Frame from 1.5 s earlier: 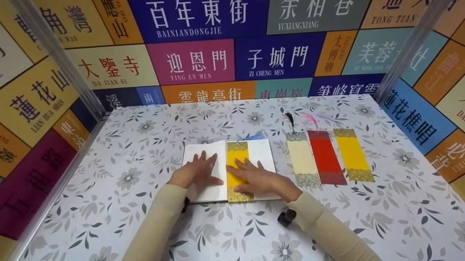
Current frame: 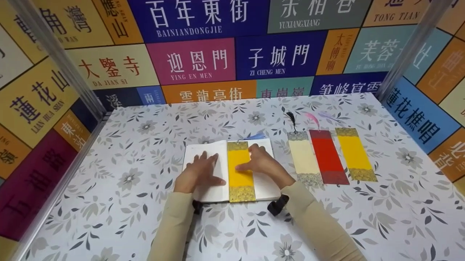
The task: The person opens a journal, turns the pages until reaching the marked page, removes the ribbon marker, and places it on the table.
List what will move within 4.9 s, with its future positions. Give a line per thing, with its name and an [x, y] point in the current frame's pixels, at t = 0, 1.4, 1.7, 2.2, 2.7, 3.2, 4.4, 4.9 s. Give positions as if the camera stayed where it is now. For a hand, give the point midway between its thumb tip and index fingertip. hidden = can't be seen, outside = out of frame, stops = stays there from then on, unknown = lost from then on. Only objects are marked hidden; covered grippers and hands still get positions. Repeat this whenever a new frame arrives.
yellow bookmark with blue tassel: [240, 171] [242, 170] [244, 171] [249, 176] [258, 177] [273, 165] [346, 118] [353, 112]
right hand: [247, 157] [250, 161] [253, 163] [258, 163] [267, 162] [287, 154] [361, 116] [369, 109]

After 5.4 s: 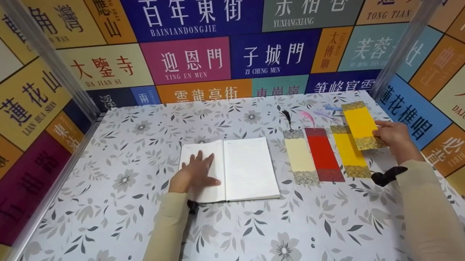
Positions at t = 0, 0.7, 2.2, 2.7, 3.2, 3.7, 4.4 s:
yellow bookmark with blue tassel: [362, 125] [374, 144] [375, 152] stops
right hand: [378, 123] [390, 143] [386, 149] [351, 138] [308, 141] [280, 151] [275, 158]

